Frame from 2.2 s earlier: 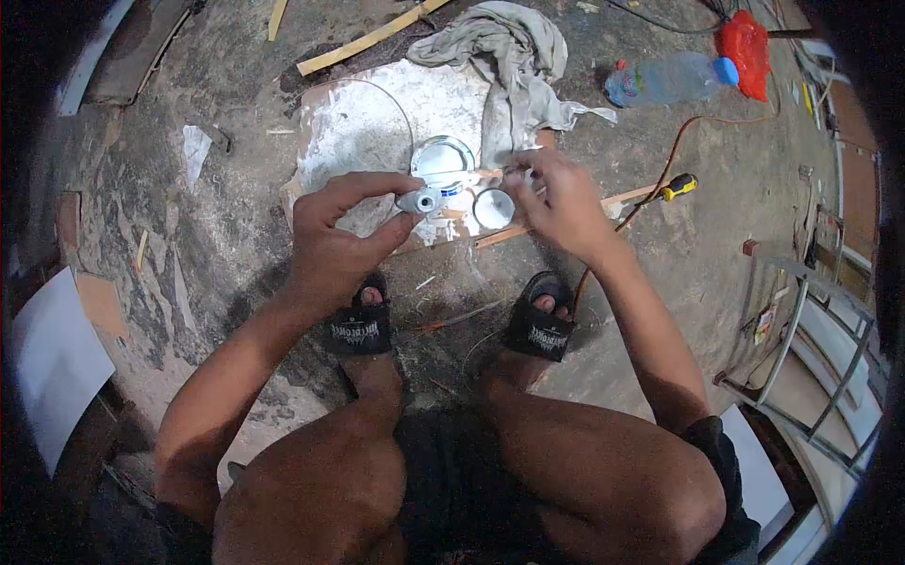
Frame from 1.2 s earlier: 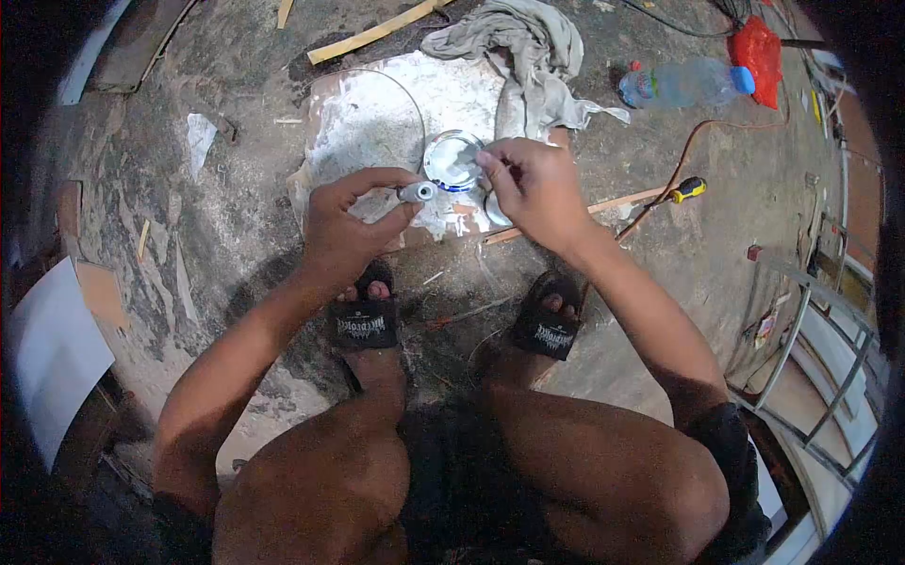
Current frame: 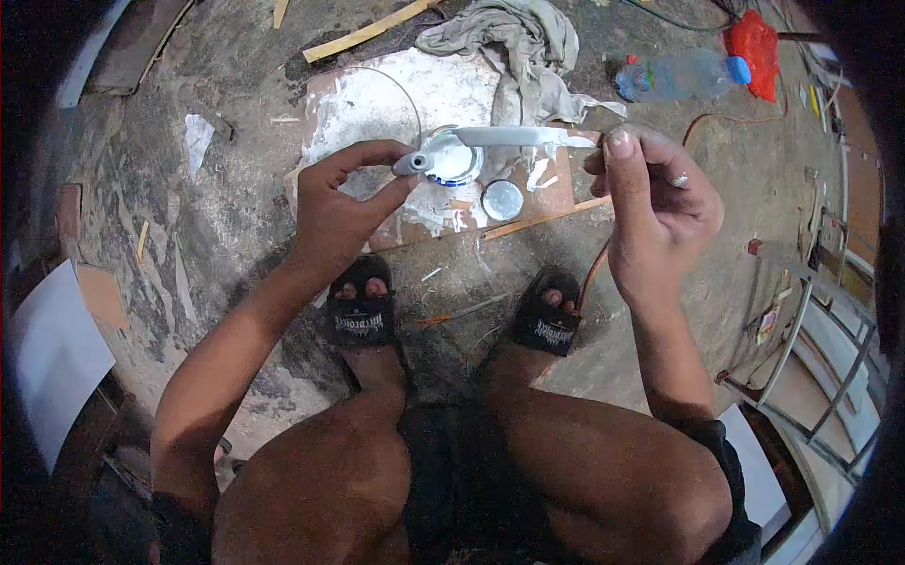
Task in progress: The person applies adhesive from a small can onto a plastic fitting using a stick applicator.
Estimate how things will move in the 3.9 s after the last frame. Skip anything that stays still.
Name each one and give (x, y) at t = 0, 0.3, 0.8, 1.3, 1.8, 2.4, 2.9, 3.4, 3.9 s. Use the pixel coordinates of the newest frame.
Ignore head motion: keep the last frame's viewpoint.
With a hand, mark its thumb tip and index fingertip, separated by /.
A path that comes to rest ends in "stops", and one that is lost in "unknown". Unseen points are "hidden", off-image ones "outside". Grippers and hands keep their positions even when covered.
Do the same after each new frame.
small grey plastic fitting: (413, 164) (412, 162) (413, 160) (414, 160) (431, 163) (431, 166) (432, 165) (436, 161) hidden
flat coated wooden applicator stick: (526, 137) (537, 133) (541, 130) (541, 131) (522, 154) stops
left hand: (408, 184)/(401, 155) (407, 182)/(403, 154) (409, 181)/(403, 153) (410, 183)/(405, 153) (423, 184)/(422, 155) (429, 182)/(426, 154) stops
right hand: (611, 138)/(603, 143) (625, 138)/(616, 140) (645, 143)/(630, 130) (633, 150)/(635, 139) (622, 168)/(627, 161) (618, 178)/(624, 167) (615, 178)/(620, 164) (620, 180)/(627, 167) (620, 181)/(628, 173)

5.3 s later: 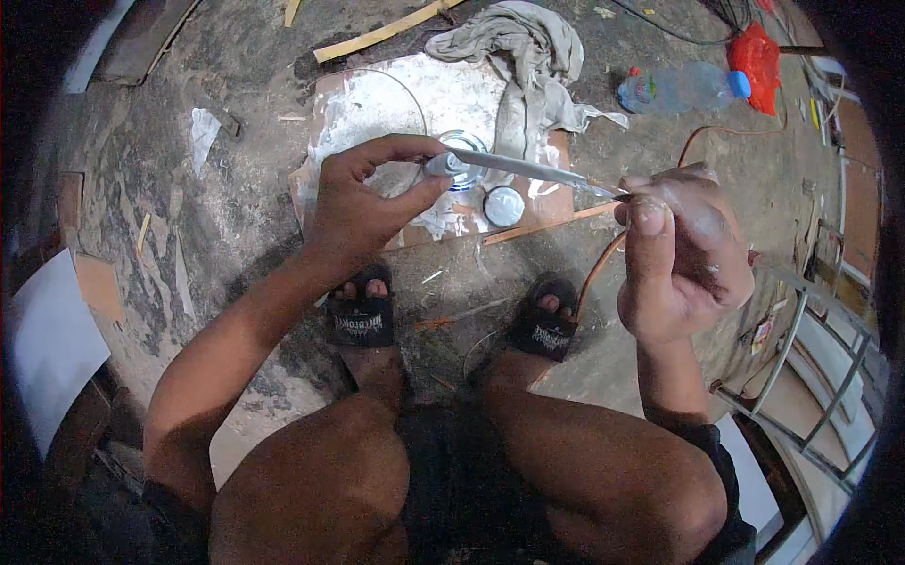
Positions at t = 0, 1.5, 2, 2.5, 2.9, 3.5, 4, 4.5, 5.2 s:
small grey plastic fitting: (445, 165) (452, 168) (455, 165) (457, 163) (434, 151) (410, 151) (412, 148) stops
flat coated wooden applicator stick: (537, 171) (533, 176) (528, 172) (542, 163) (552, 144) (470, 146) (473, 146) (529, 140) (592, 138)
left hand: (439, 183)/(439, 152) (445, 192)/(442, 154) (449, 194)/(444, 150) (448, 185)/(444, 148) (430, 171)/(430, 139) (408, 170)/(407, 138) (410, 166)/(407, 135) stops
right hand: (623, 199)/(634, 186) (618, 204)/(625, 189) (607, 201)/(618, 186) (626, 200)/(635, 186) (624, 166)/(632, 163) (484, 143)/(487, 145) (487, 149)/(492, 148) (596, 145)/(592, 149) (689, 173)/(680, 155)

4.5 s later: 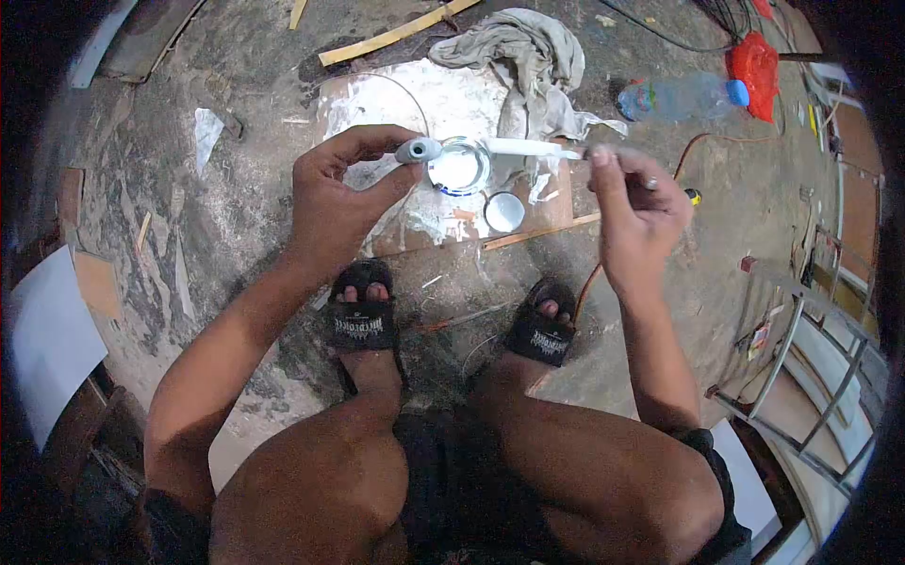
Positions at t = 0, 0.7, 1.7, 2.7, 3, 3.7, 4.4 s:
small grey plastic fitting: (417, 150) (420, 150) (427, 154) (459, 171) stops
flat coated wooden applicator stick: (532, 148) (594, 148) (632, 141) (599, 178) (600, 180) (602, 191) (605, 189)
left hand: (416, 169)/(412, 142) (420, 170)/(417, 141) (424, 174)/(421, 147) (453, 193)/(453, 163) stops
right hand: (598, 154)/(593, 158) (688, 183)/(679, 165) (739, 201)/(725, 172) (720, 231)/(705, 199) (713, 231)/(708, 201) (719, 241)/(710, 208) (719, 239)/(706, 202)

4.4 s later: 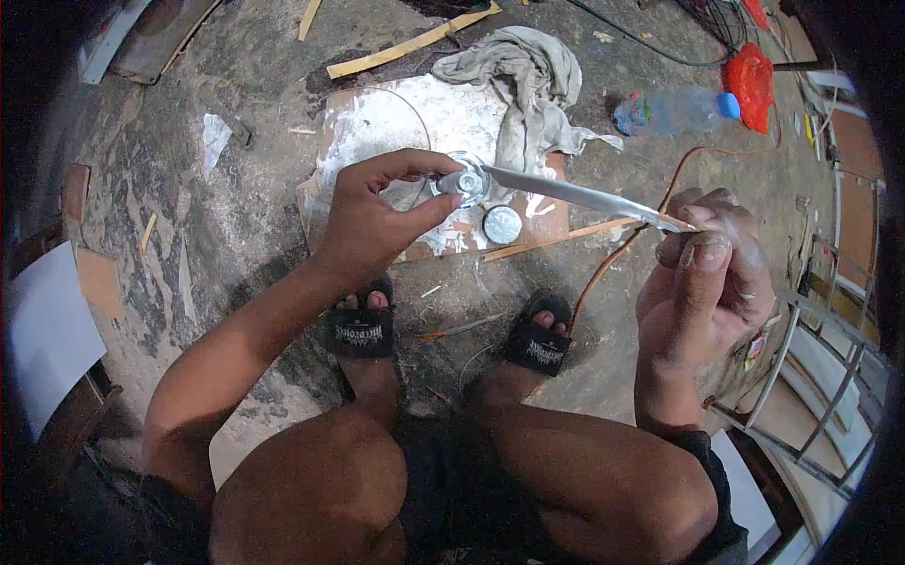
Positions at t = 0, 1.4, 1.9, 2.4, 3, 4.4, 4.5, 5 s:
flat coated wooden applicator stick: (591, 199) (591, 205) (592, 206) (591, 204) (593, 202) (591, 209) (591, 209) (567, 194)
right hand: (696, 242)/(684, 209) (693, 248)/(688, 227) (695, 248)/(686, 227) (702, 257)/(687, 221) (694, 243)/(688, 223) (697, 268)/(682, 228) (700, 265)/(682, 228) (655, 218)/(655, 206)

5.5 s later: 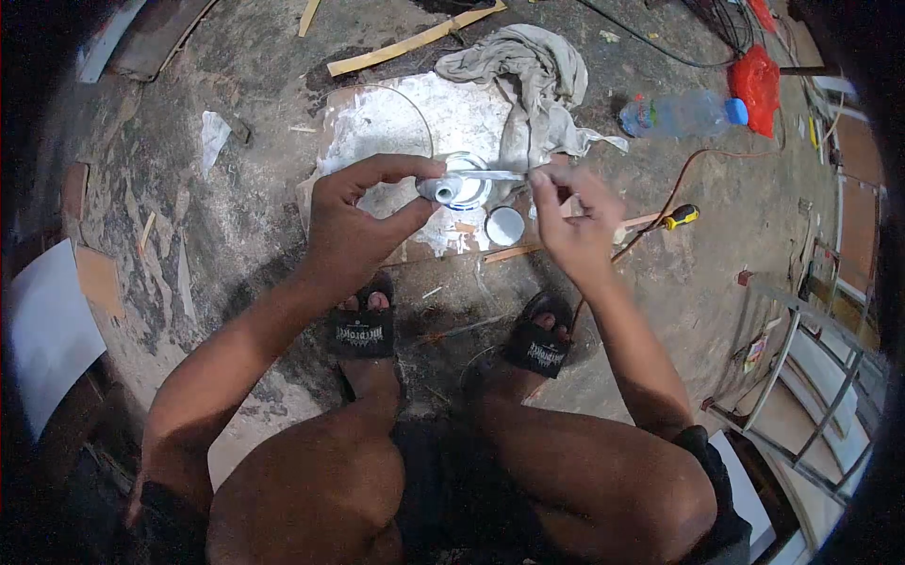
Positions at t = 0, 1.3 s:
flat coated wooden applicator stick: (489, 175) (565, 168)
right hand: (540, 179)/(540, 173) (634, 189)/(631, 180)

